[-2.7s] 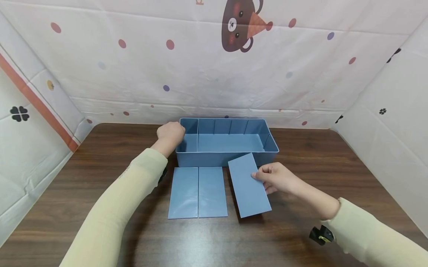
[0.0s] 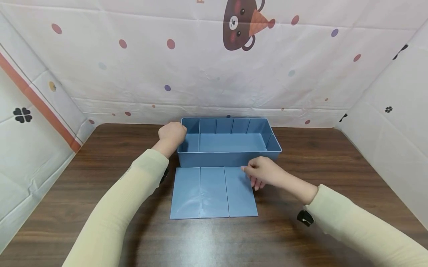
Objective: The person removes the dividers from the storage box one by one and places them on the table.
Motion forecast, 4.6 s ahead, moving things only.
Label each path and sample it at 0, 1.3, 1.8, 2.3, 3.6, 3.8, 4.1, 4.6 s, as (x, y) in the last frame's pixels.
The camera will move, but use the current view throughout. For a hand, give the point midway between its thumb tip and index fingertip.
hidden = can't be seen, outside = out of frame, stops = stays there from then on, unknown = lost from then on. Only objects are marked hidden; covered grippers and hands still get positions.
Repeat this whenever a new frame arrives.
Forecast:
right hand: (248, 175) (204, 129) (198, 133) (197, 136) (198, 129) (199, 128) (199, 127) (199, 121)

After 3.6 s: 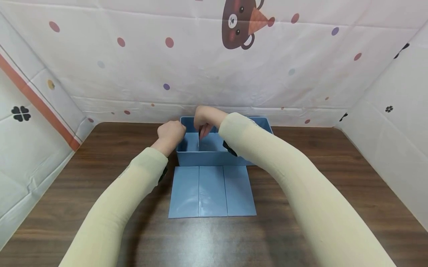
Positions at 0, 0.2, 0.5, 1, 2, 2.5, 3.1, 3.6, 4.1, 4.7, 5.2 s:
blue plastic divider: (199, 138) (199, 138) (199, 137) (200, 133) (202, 130) (211, 133) (233, 137) (262, 168) (274, 186) (268, 187) (267, 189)
right hand: (197, 128) (198, 127) (198, 126) (198, 120) (202, 115) (216, 124) (240, 126) (269, 161) (284, 183) (279, 186) (276, 187)

